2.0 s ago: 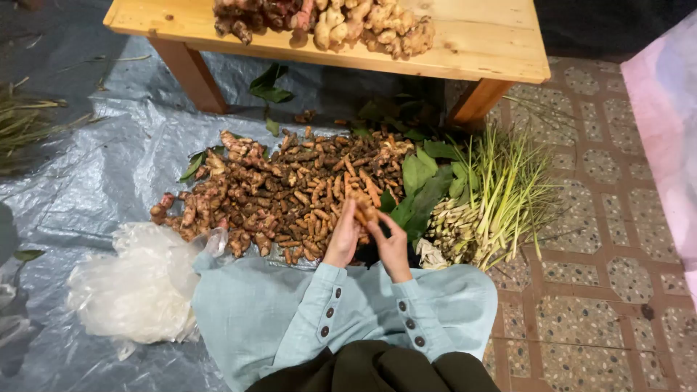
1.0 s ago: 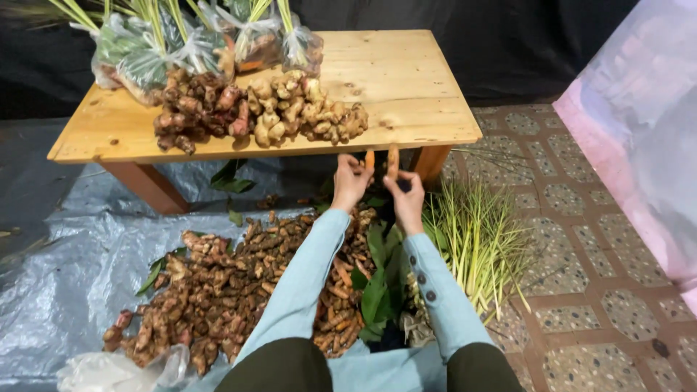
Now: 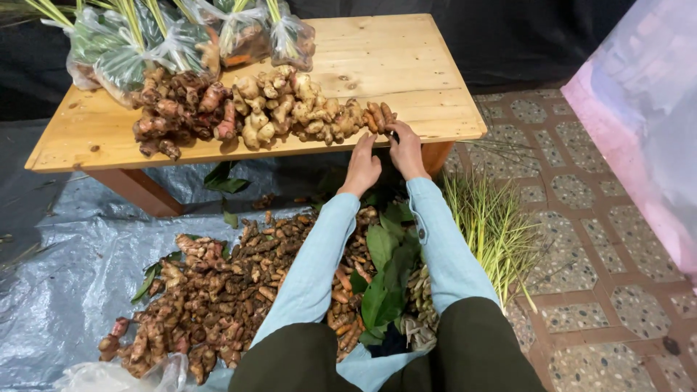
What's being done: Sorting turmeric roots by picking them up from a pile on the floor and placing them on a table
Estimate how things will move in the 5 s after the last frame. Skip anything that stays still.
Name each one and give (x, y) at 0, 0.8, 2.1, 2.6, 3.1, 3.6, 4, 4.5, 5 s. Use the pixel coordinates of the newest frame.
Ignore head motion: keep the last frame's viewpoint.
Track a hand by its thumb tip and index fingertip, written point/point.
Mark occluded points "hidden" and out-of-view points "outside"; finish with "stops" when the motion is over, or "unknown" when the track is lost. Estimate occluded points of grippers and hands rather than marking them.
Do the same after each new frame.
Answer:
black cloth: hidden (364, 307) (336, 346) (345, 352) (332, 365) (339, 364) (348, 349) (348, 342) (322, 306)
smooth orange turmeric root: hidden (334, 261) (326, 352) (320, 336) (313, 352) (325, 348) (332, 360) (321, 355) (289, 340)
left hand: (374, 157)/(376, 135) (350, 273)/(328, 260) (323, 353)/(327, 341) (316, 354)/(313, 340) (293, 347)/(321, 348) (324, 363)/(322, 342) (332, 369)/(329, 347) (327, 363)/(322, 342) (306, 345)/(293, 332)
right hand: (389, 136)/(384, 126) (367, 301)/(370, 280) (327, 343)/(330, 334) (338, 335)/(342, 326) (330, 364)/(321, 359) (326, 367)/(328, 355) (341, 341)/(347, 336) (347, 317)/(350, 319) (316, 306)/(320, 289)

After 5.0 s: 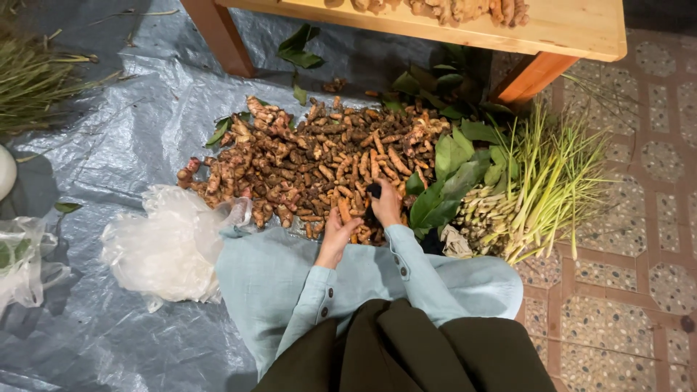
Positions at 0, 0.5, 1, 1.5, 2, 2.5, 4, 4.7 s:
black cloth: (374, 195) (388, 223) (395, 229) (395, 230) (394, 228) (391, 229) (383, 220) (407, 189)
smooth orange turmeric root: (344, 210) (356, 212) (362, 219) (365, 224) (360, 220) (367, 224) (355, 218) (351, 235)
left hand: (360, 218)/(348, 206) (380, 217)/(367, 210) (381, 226)/(376, 209) (385, 233)/(377, 214) (376, 221)/(373, 211) (383, 228)/(380, 217) (368, 206)/(366, 207) (354, 204)/(356, 199)
right hand: (368, 193)/(375, 179) (386, 211)/(391, 205) (399, 212)/(401, 214) (386, 211)/(392, 215) (410, 203)/(399, 222) (389, 212)/(387, 217) (394, 210)/(401, 201) (395, 188)/(400, 184)

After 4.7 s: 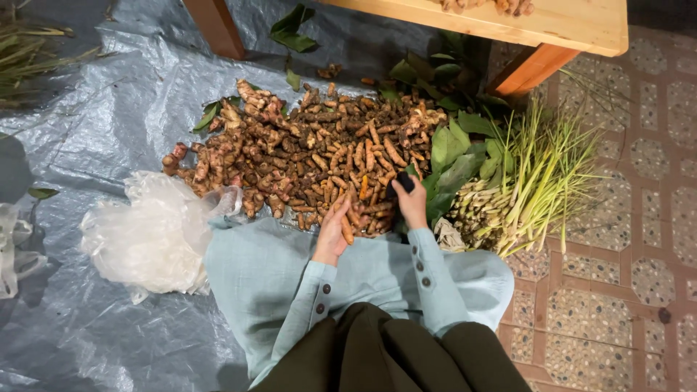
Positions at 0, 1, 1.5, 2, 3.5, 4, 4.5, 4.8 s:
black cloth: (403, 183) (386, 205) (401, 208) (382, 202) (393, 199) (383, 198) (386, 192) (383, 204)
long tan turmeric root: (393, 185) (381, 186) (363, 201) (365, 216) (370, 217) (370, 221) (366, 200) (360, 201)
left hand: (349, 197)/(351, 192) (363, 192)/(363, 191) (363, 205)/(356, 193) (370, 209)/(367, 199) (373, 206)/(374, 203) (381, 217)/(378, 208) (365, 203)/(363, 197) (365, 204)/(359, 195)
right hand: (391, 182)/(396, 177) (377, 203)/(380, 190) (409, 197)/(406, 186) (374, 190)/(373, 185) (376, 202)/(382, 202) (388, 185)/(393, 184) (392, 203)/(396, 177) (391, 205)/(394, 194)

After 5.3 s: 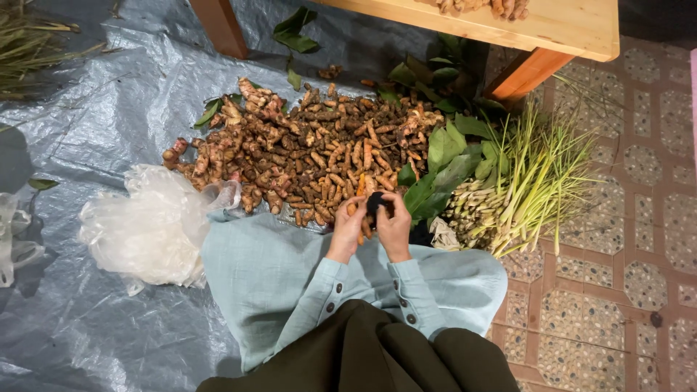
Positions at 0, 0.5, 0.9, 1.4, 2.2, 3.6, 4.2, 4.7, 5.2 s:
black cloth: (379, 205) (387, 214) (379, 217) (383, 218) (387, 230) (383, 221) (396, 223) (385, 224) (395, 217)
smooth orange turmeric root: (356, 224) (356, 223) (356, 222) (354, 219) (357, 221) (361, 214) (361, 219) (375, 194) (395, 182)
long tan turmeric root: (367, 207) (366, 195) (364, 191) (364, 199) (357, 198) (367, 200) (371, 208) (383, 197) (401, 186)
left hand: (363, 198)/(364, 196) (367, 198)/(365, 194) (369, 196)/(364, 195) (362, 186)/(366, 189) (361, 195)/(359, 182) (357, 184)/(362, 179) (364, 190)/(358, 182) (365, 188)/(357, 176) (395, 202)/(381, 182)
right hand: (380, 204)/(380, 196) (394, 204)/(389, 192) (388, 206)/(381, 201) (395, 214)/(386, 208) (391, 212)/(388, 206) (377, 219)/(377, 206) (385, 210)/(386, 209) (377, 205)/(382, 193) (394, 197)/(400, 184)

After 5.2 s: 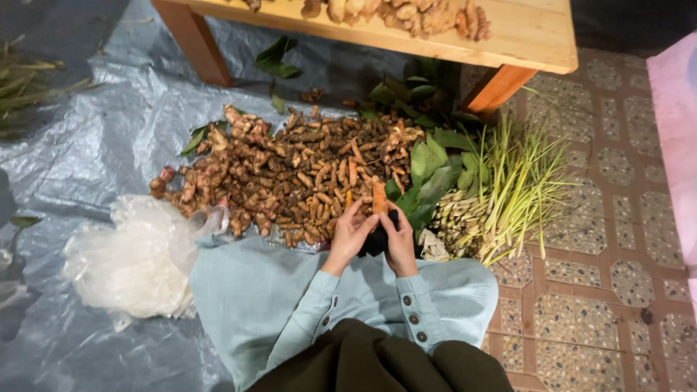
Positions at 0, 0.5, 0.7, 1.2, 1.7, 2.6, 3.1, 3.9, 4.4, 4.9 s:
black cloth: (381, 232) (399, 223) (407, 215) (443, 143) (488, 36) hidden hidden (394, 213) (390, 237) (383, 207)
smooth orange turmeric root: (379, 198) (387, 186) (397, 176) (427, 105) (465, 16) (483, 14) (483, 20) stops
long tan turmeric root: (384, 201) (396, 194) (409, 177) (460, 98) (485, 16) (479, 6) (474, 7) (469, 19) stops
knobby orange turmeric root: hidden hidden hidden hidden hidden hidden hidden hidden (346, 173) (371, 198)
left hand: (380, 217)/(366, 198) (382, 199)/(375, 186) (401, 195)/(387, 174) (431, 118)/(413, 103) (468, 28)/(456, 16) (457, 22)/(463, 2) (450, 44)/(459, 19) (362, 186)/(349, 171) (357, 181)/(347, 167) (366, 216)/(360, 205)
right hand: (379, 213)/(384, 200) (394, 205)/(400, 195) (403, 194)/(412, 184) (453, 111)/(457, 107) (477, 26)/(488, 21) (461, 37)/(474, 6) (465, 33)/(475, 13) (396, 212)/(403, 198) (399, 221)/(409, 209) (369, 207)/(387, 185)

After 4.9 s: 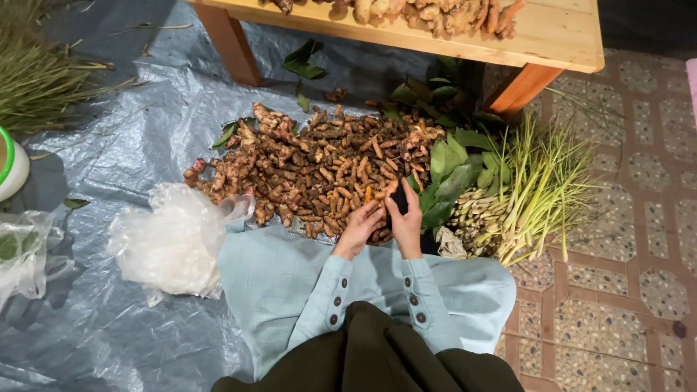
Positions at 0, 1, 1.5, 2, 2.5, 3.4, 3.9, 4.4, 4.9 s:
black cloth: (400, 199) (393, 211) (395, 205) (392, 207) (391, 220) (402, 207) (396, 234) (405, 220) (407, 225)
knobby orange turmeric root: (388, 191) (384, 189) (388, 190) (385, 185) (388, 188) (386, 200) (356, 205) (365, 207) (364, 210)
left hand: (383, 209)/(377, 198) (375, 209)/(379, 190) (383, 209)/(381, 191) (379, 206)/(377, 190) (386, 207)/(384, 194) (378, 203)/(377, 197) (364, 203)/(361, 201) (376, 219)/(369, 209) (382, 213)/(377, 209)
right hand: (386, 199)/(404, 178) (386, 197)/(391, 189) (396, 194)/(400, 189) (380, 199)/(384, 195) (391, 201)/(396, 199) (404, 193)/(408, 193) (397, 213)/(402, 209) (401, 219)/(408, 206) (413, 217)/(422, 206)

